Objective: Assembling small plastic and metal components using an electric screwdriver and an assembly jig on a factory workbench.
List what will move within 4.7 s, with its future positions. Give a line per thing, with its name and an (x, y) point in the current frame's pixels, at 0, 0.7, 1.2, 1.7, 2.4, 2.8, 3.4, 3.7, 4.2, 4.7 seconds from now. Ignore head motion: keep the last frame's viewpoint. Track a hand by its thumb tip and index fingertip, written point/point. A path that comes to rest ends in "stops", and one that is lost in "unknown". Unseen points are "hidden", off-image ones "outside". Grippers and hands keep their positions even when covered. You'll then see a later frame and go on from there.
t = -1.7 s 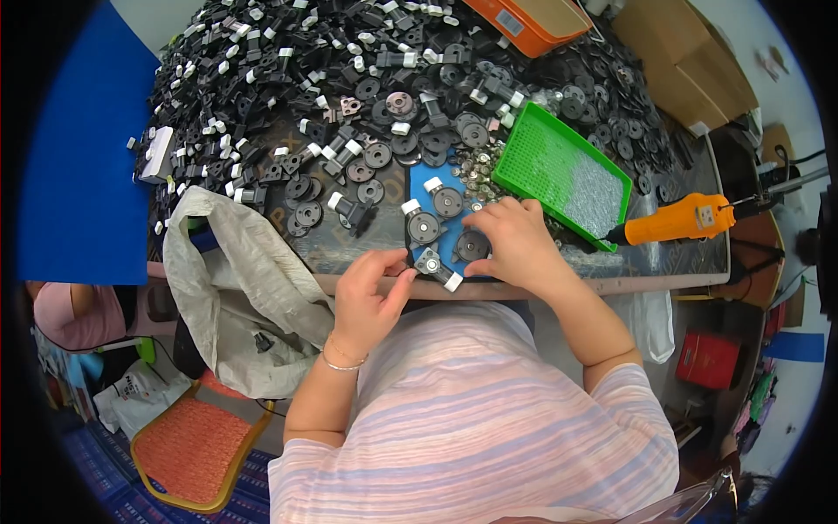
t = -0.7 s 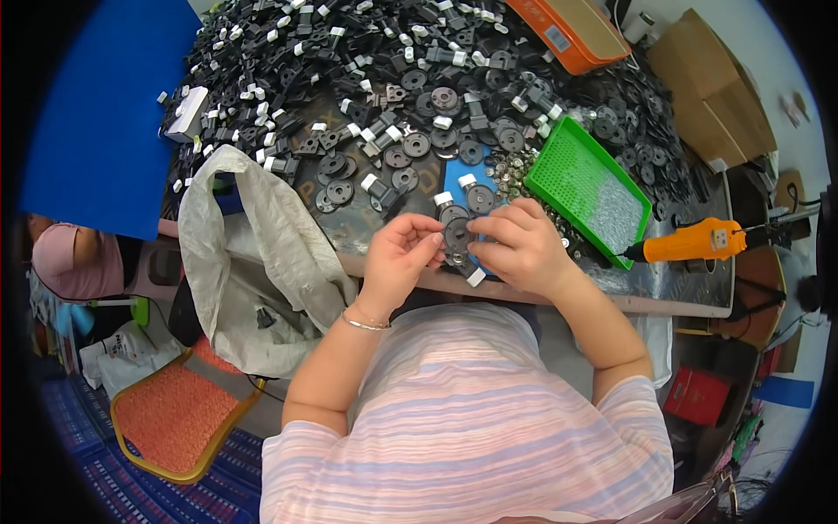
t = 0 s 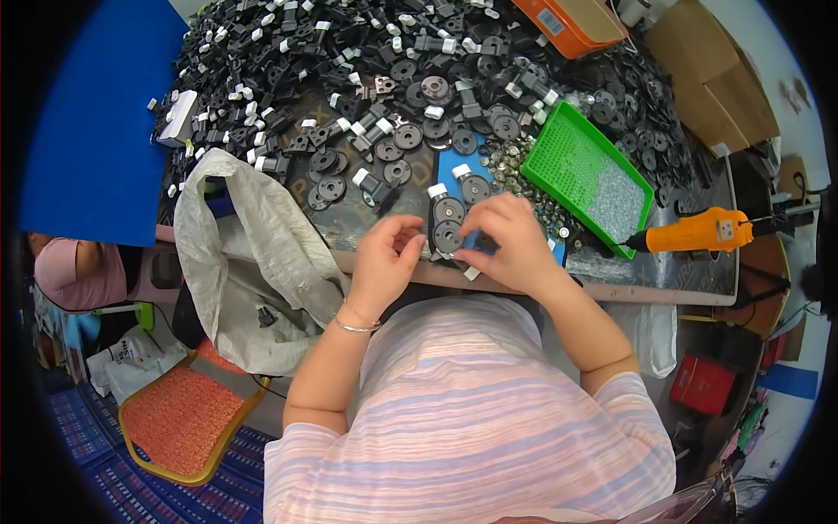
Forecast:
orange electric screwdriver: (697, 232) (697, 232) (697, 232) (697, 225) (693, 196) (687, 205) (692, 227) (693, 230) (696, 218) (663, 180)
dark round plastic disc: (448, 237) (455, 243) (452, 249) (462, 257) (416, 190) (392, 154) (403, 122) stops
dark round plastic disc: (389, 148) (389, 148) (389, 148) (389, 148) (389, 148) (416, 180) (465, 240) (473, 254) (474, 257) (478, 249)
left hand: (422, 238)/(419, 222) (430, 243)/(428, 229) (456, 275)/(438, 239) (468, 276)/(450, 247) (451, 277)/(442, 239) (396, 168)/(389, 151) (470, 253)/(458, 226) (482, 271)/(463, 241) (480, 272)/(456, 245) (480, 268)/(460, 230)
right hand: (464, 259)/(467, 238) (468, 264)/(459, 228) (504, 254)/(522, 234) (664, 225)/(676, 192) (662, 187)/(682, 165) (658, 191)/(678, 173) (665, 215)/(685, 195) (663, 218)/(684, 196) (665, 207)/(688, 184) (622, 164)/(640, 153)

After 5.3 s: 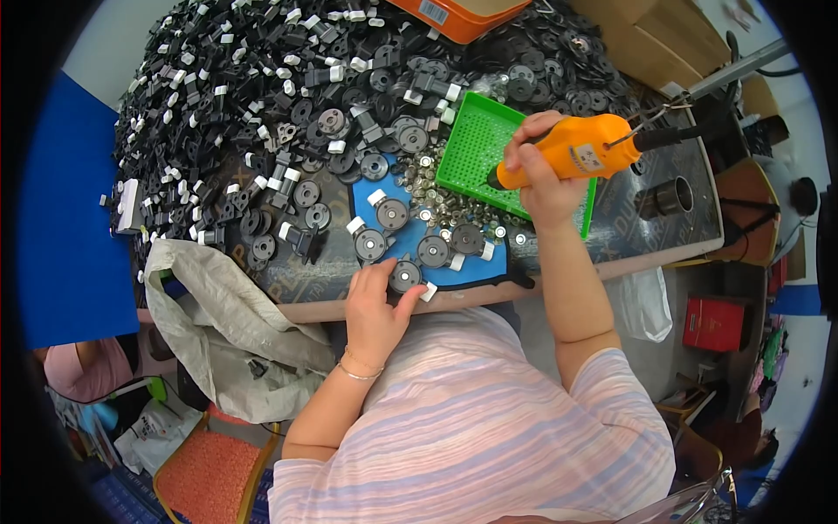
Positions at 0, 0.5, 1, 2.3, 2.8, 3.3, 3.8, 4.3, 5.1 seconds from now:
orange electric screwdriver: (572, 149) (566, 148) (591, 184) (584, 143) (569, 129) (475, 194) (417, 202) (476, 199) (579, 122)
left hand: (423, 291)/(393, 265) (423, 292)/(395, 264) (425, 290)/(397, 262) (425, 289)/(398, 265) (426, 290)/(396, 263) (386, 262)/(367, 224) (389, 261)/(372, 226) (395, 261)/(379, 228) (406, 235)/(382, 192)
right hand: (515, 149)/(531, 131) (511, 148)/(526, 130) (558, 188)/(552, 153) (534, 138)/(551, 121) (522, 125)/(538, 108) (399, 238)/(406, 199) (355, 246)/(359, 227) (423, 263)/(415, 224) (551, 114)/(553, 98)

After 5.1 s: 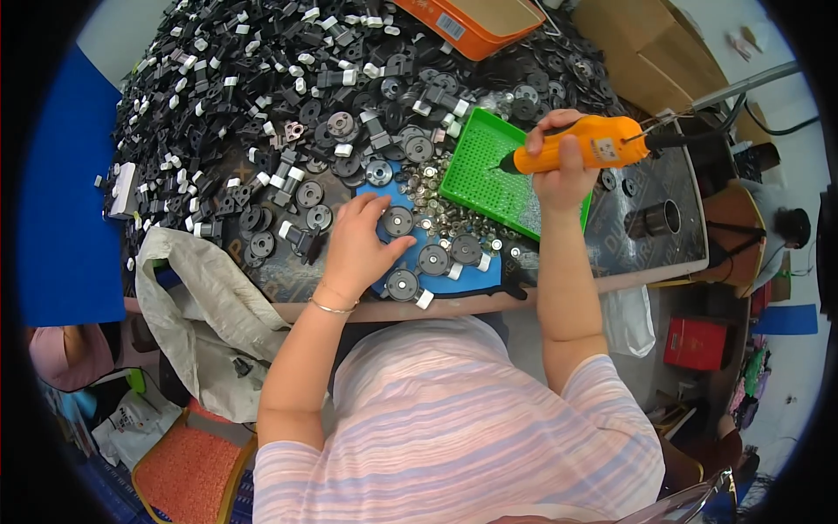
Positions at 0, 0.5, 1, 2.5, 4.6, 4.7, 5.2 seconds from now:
orange electric screwdriver: (583, 145) (577, 137) (587, 140) (585, 137) (506, 211) (528, 216) (614, 167)
left hand: (405, 242)/(386, 198) (406, 247)/(392, 205) (408, 244)/(398, 208) (410, 249)/(414, 212) (434, 275)/(432, 248) (434, 276)/(432, 249) (431, 278)/(432, 239)
right hand: (558, 136)/(560, 121) (548, 126)/(555, 114) (574, 132)/(563, 115) (551, 127)/(556, 115) (467, 264)/(441, 222) (490, 259)/(469, 229) (589, 160)/(589, 146)

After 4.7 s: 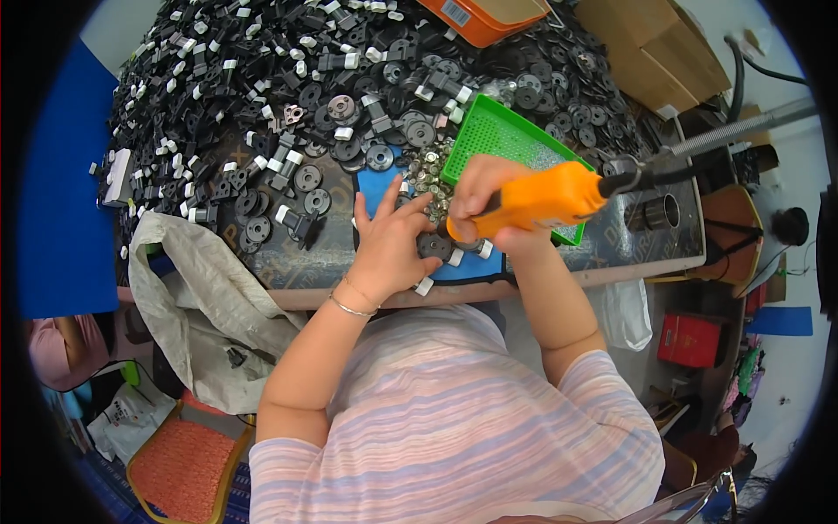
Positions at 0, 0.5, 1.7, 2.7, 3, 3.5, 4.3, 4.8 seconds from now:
orange electric screwdriver: (534, 200) (619, 156) (615, 188) (641, 183) (613, 168) (609, 170) (596, 239) (633, 177)
left hand: (432, 263)/(431, 236) (430, 265)/(431, 226) (459, 256)/(460, 222) (464, 255)/(459, 224) (476, 260)/(471, 224) (471, 260)/(474, 226) stops
right hand: (496, 244)/(474, 213) (595, 148)/(594, 134) (597, 204)/(566, 169) (619, 192)/(604, 160) (585, 165)/(583, 148) (579, 167)/(577, 151) (548, 267)/(535, 229) (613, 175)/(602, 150)

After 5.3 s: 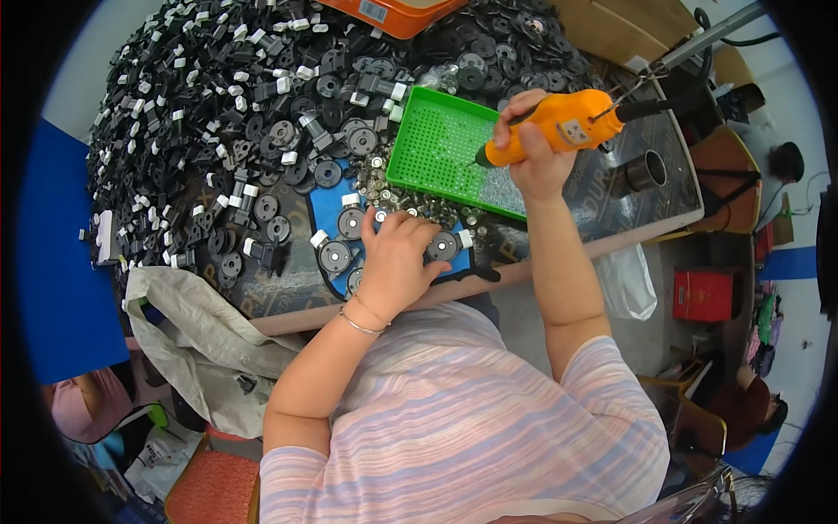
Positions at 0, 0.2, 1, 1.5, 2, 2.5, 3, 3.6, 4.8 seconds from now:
orange electric screwdriver: (557, 127) (554, 125) (537, 210) (523, 217) (547, 210) (558, 127) (557, 127) (487, 217) (553, 124)
left hand: (442, 268)/(437, 232) (444, 267)/(437, 232) (444, 266)/(439, 232) (443, 264)/(439, 231) (443, 264)/(440, 233) (454, 268)/(447, 225) (409, 289)/(397, 238) (397, 277)/(393, 241) (415, 270)/(400, 237)
right hand: (522, 127)/(515, 108) (520, 127)/(510, 110) (494, 251)/(467, 212) (475, 257)/(456, 220) (538, 275)/(472, 226) (530, 123)/(521, 106) (529, 125)/(522, 109) (433, 268)/(415, 224) (523, 118)/(515, 103)

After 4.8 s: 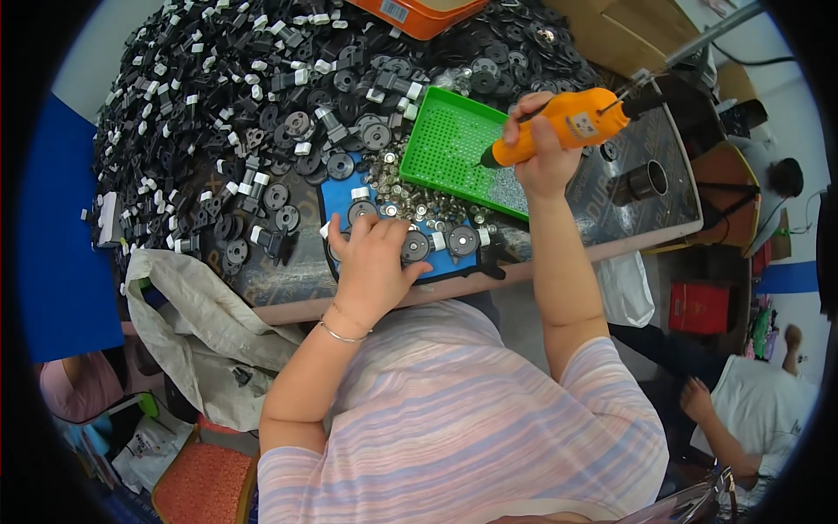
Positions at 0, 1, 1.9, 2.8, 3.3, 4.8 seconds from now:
orange electric screwdriver: (563, 127) (555, 125) (468, 222) (555, 123) (553, 121) (592, 130)
small clear plastic bag: (453, 80) (453, 80) (453, 80) (453, 80) (453, 80) (453, 49)
left hand: (421, 265)/(408, 232) (413, 267)/(409, 233) (415, 260)/(409, 238) (387, 299)/(355, 268) (386, 294)/(360, 263) (432, 42)/(426, 39)
right hand: (536, 120)/(528, 106) (532, 118)/(524, 108) (410, 278)/(407, 243) (519, 118)/(526, 104) (515, 116)/(523, 107) (564, 120)/(566, 107)

